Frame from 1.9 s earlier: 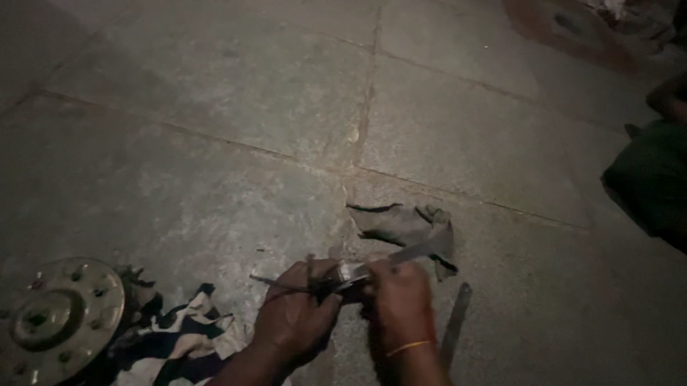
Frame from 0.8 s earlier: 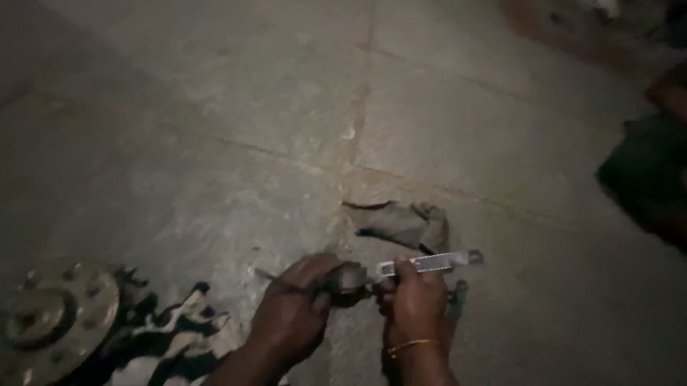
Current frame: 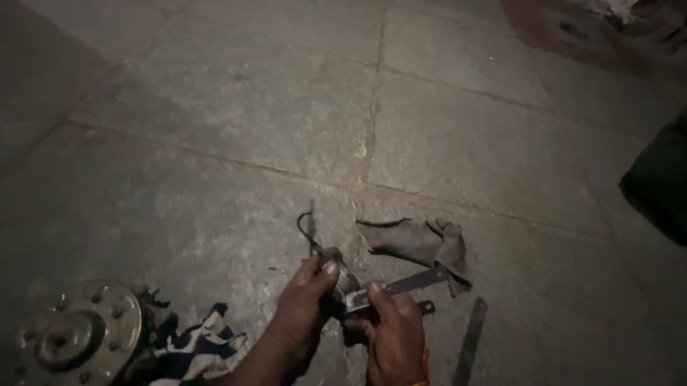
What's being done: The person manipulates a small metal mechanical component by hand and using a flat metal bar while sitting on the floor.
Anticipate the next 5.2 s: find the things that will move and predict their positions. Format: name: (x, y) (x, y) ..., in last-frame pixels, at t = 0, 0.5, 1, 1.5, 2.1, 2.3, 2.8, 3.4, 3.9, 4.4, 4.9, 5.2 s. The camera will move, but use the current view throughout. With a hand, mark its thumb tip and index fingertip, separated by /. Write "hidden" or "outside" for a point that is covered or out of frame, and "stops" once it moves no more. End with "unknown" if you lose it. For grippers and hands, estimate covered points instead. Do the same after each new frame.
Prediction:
short flat metal blade with end hole: (397, 287) (383, 294) (407, 288) (408, 281) (408, 285) (406, 290) (405, 289) (413, 294) (405, 289) (399, 298) (401, 291) (402, 298)
left hand: (332, 267)/(341, 254) (334, 271)/(332, 243) (332, 312)/(319, 242) (340, 308)/(328, 255) (339, 307)/(328, 256) (341, 307)/(328, 256) (341, 307)/(324, 254) (340, 306)/(323, 256) (341, 307)/(327, 253) (340, 307)/(327, 259) (341, 301)/(326, 252) (344, 302)/(326, 253)
right hand: (376, 285)/(364, 288) (353, 294)/(337, 294) (377, 282)/(372, 287) (369, 266)/(364, 273) (368, 267)/(371, 260) (365, 269)/(369, 262) (365, 268)/(369, 262) (368, 274)/(371, 269) (361, 271)/(361, 270) stops

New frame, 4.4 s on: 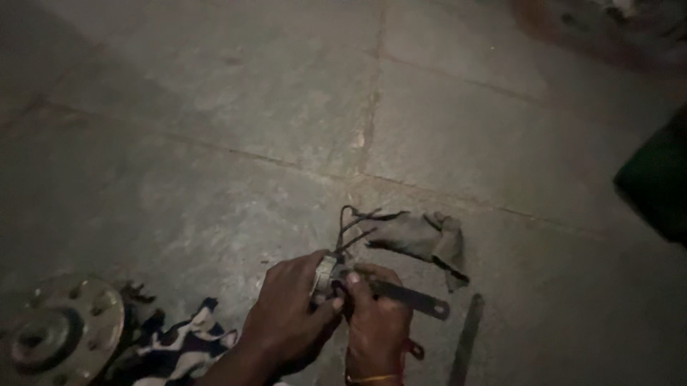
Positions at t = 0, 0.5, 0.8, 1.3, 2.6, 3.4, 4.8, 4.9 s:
small round metal component with wires: (327, 277) (332, 268) (332, 271) (336, 273) (349, 261) (341, 272) (339, 279) (338, 278)
short flat metal blade with end hole: (397, 293) (399, 286) (400, 293) (405, 283) (415, 264) (412, 268) (409, 289) (407, 283)
left hand: (337, 303)/(323, 252) (338, 297)/(322, 246) (341, 297)/(323, 246) (347, 300)/(332, 243) (348, 228)/(362, 241) (366, 302)/(352, 253) (357, 308)/(343, 276) (358, 306)/(351, 283)
right hand: (354, 268)/(357, 267) (356, 266)/(356, 263) (355, 268)/(358, 262) (364, 263)/(370, 256) (368, 243)/(370, 240) (370, 254)/(376, 246) (362, 277)/(363, 276) (363, 275)/(360, 277)

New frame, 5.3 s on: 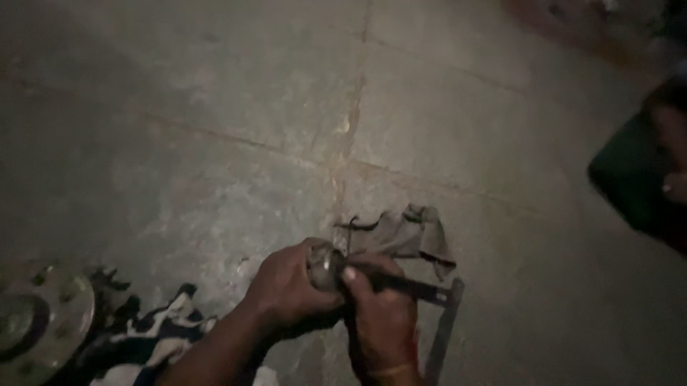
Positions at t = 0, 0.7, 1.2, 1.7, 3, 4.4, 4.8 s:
small round metal component with wires: (325, 268) (317, 254) (313, 256) (285, 234) (314, 256) (309, 267) (307, 268)
short flat metal blade with end hole: (399, 283) (389, 273) (403, 268) (433, 269) (390, 280) (357, 203) (357, 205)
grey rag: (405, 235) (405, 235) (416, 242) (426, 240) (441, 244) stops
left hand: (345, 296)/(330, 260) (333, 260)/(314, 218) (324, 258)/(320, 234) (260, 200)/(301, 215) (338, 271)/(314, 228) (314, 290)/(305, 227) (314, 296)/(304, 228)
right hand: (349, 270)/(347, 263) (344, 262)/(346, 256) (360, 246)/(363, 241) (407, 265)/(402, 286) (357, 260)/(353, 262) (325, 233)/(331, 227) (326, 238)/(328, 235)

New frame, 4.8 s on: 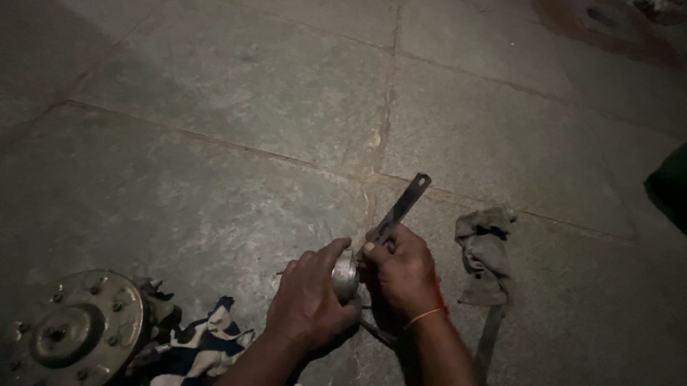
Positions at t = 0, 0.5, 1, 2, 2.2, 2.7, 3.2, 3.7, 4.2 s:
short flat metal blade with end hole: (396, 213) (379, 211) (386, 222) (399, 224) (396, 246) (390, 218) (378, 213) (387, 207) (368, 213)
left hand: (354, 304)/(344, 235) (355, 298)/(343, 237) (360, 296)/(341, 237) (361, 291)/(339, 236) (361, 284)/(339, 239) (361, 300)/(343, 235) (358, 298)/(342, 243) (358, 302)/(343, 241) (355, 301)/(346, 249)
right hand: (365, 246)/(366, 243) (360, 246)/(363, 242) (364, 261)/(367, 252) (366, 260)/(373, 264) (361, 272)/(371, 263) (361, 237)/(363, 242) (348, 241)/(362, 249) (360, 239)/(365, 242) (348, 248)/(353, 246)

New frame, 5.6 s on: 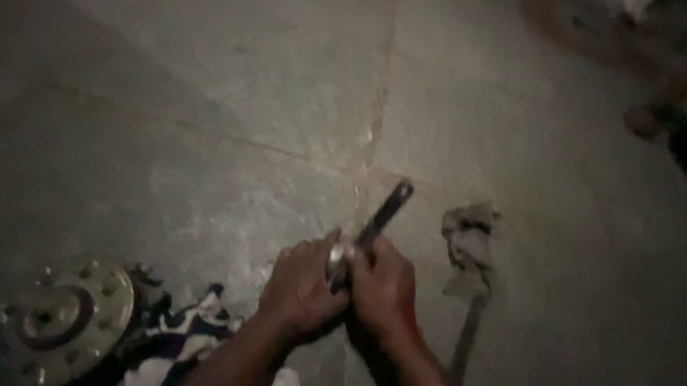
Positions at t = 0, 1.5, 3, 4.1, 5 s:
small round metal component with wires: (338, 266) (350, 265) (353, 259) (352, 261) (351, 269)
short flat metal blade with end hole: (380, 219) (409, 223) (407, 237) (399, 240) (402, 214)
left hand: (344, 292)/(334, 230) (361, 284)/(340, 257) (358, 280)/(345, 239) (355, 279)/(348, 238) (347, 293)/(347, 241)
right hand: (349, 248)/(357, 246) (375, 248)/(380, 260) (375, 251)/(376, 259) (370, 259)/(372, 260) (370, 241)/(381, 250)

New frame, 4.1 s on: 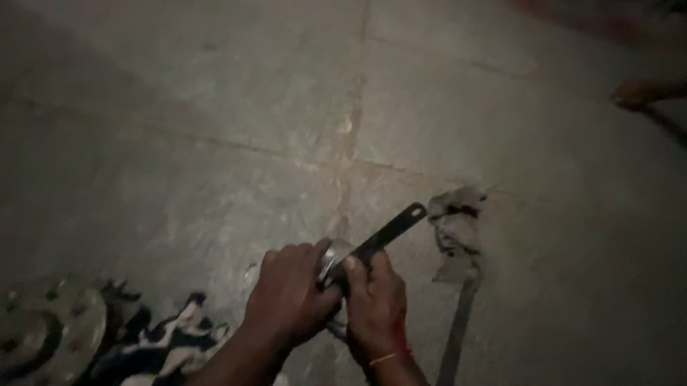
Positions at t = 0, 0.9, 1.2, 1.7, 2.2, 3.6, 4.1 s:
short flat metal blade with end hole: (381, 238) (382, 212) (394, 210) (380, 216) (372, 226) (359, 219) (375, 226)
left hand: (337, 283)/(328, 241) (331, 298)/(328, 244) (335, 294)/(326, 256) (327, 295)/(324, 244) (329, 289)/(325, 245) stops
right hand: (352, 261)/(355, 261) (351, 242)/(365, 249) (358, 234)/(365, 256) (346, 242)/(357, 263) (339, 254)/(346, 267) (332, 252)/(344, 263) (340, 251)/(344, 263)

